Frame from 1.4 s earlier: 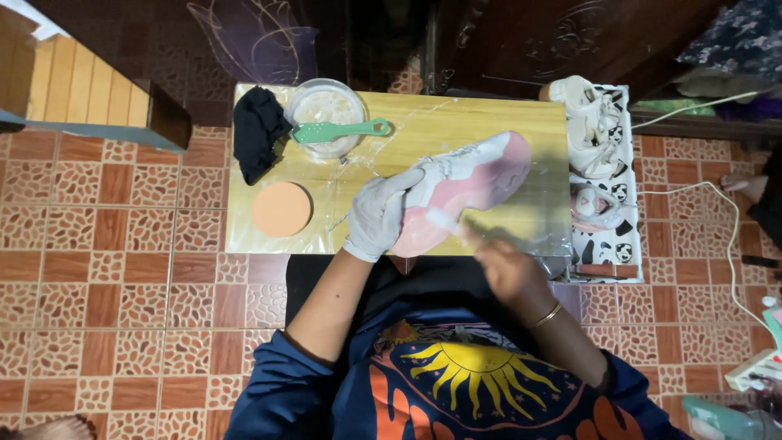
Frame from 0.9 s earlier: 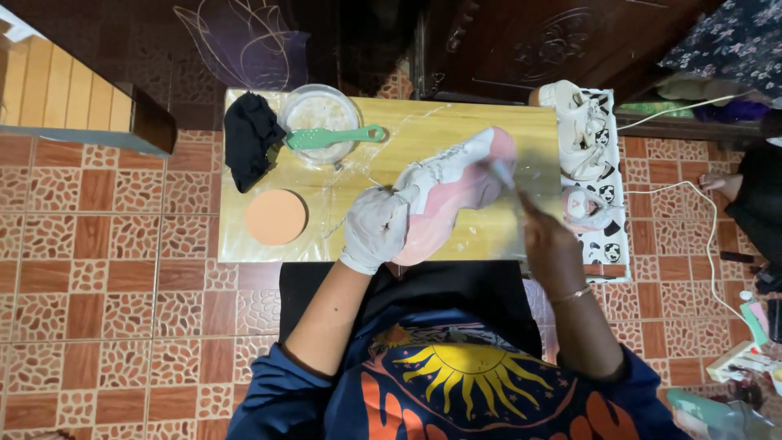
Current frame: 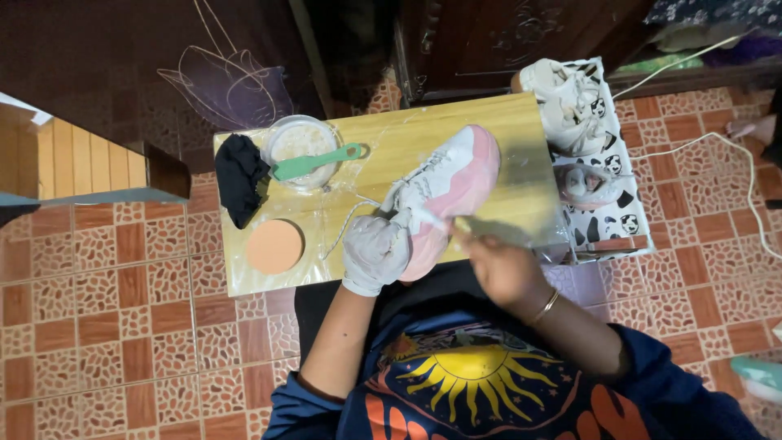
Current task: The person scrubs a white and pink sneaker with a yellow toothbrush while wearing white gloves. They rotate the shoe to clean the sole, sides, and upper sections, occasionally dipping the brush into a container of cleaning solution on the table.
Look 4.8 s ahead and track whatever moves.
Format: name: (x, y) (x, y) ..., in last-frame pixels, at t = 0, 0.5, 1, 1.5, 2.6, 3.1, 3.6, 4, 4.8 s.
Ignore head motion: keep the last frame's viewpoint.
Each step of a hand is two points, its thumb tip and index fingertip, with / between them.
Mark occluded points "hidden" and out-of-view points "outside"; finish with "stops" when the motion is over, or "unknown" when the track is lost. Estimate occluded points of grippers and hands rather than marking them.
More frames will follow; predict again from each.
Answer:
white and pink sneaker: (442, 196) (441, 196) (453, 197) (422, 183) (430, 208) (438, 202) (444, 196) (445, 195) (446, 188)
yellow toothbrush: (452, 230) (499, 187) (506, 142) (511, 173) (337, 131) (442, 165) (511, 146) (500, 157) (480, 177)
left hand: (400, 227)/(400, 230) (404, 232)/(400, 240) (419, 224)/(417, 217) (416, 246)/(357, 198) (424, 268)/(422, 225) (414, 255)/(408, 219) (413, 242)/(412, 222) (417, 256)/(410, 219) (422, 265)/(406, 216)
right hand: (469, 255)/(462, 243) (500, 208)/(489, 186) (518, 168)/(506, 138) (511, 195)/(512, 164) (364, 138)/(341, 123) (464, 178)/(446, 151) (527, 181)/(512, 160) (511, 187)/(496, 165) (492, 195)/(481, 170)

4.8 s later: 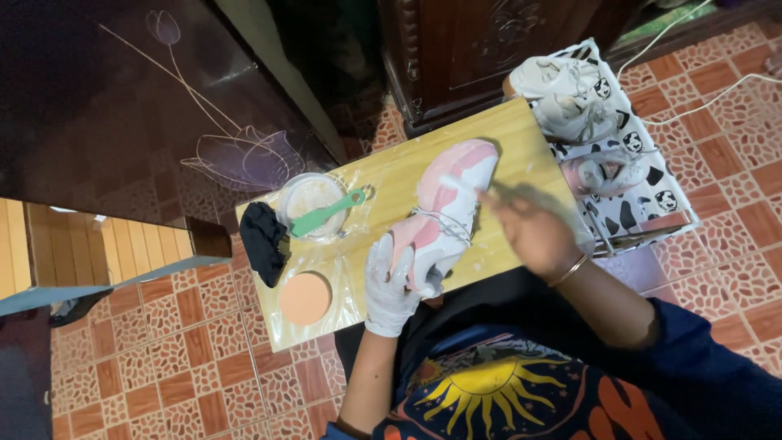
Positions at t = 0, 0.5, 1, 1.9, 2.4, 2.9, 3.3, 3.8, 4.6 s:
yellow toothbrush: (479, 193) (508, 170) (469, 186) (447, 239) (433, 250) (446, 229) (464, 189) (470, 182) (491, 167)
left hand: (439, 293)/(412, 249) (437, 271)/(409, 246) (433, 273)/(415, 255) (439, 289)/(413, 250) (430, 273)/(364, 257) (440, 281)/(378, 260) (435, 277)/(376, 257) (434, 276)/(373, 258) (440, 277)/(398, 251)
right hand: (494, 208)/(478, 186) (506, 197)/(497, 183) (489, 200)/(478, 187) (469, 245)/(443, 230) (457, 266)/(429, 249) (467, 241)/(445, 223) (484, 212)/(460, 189) (489, 205)/(468, 186) (531, 200)/(489, 167)

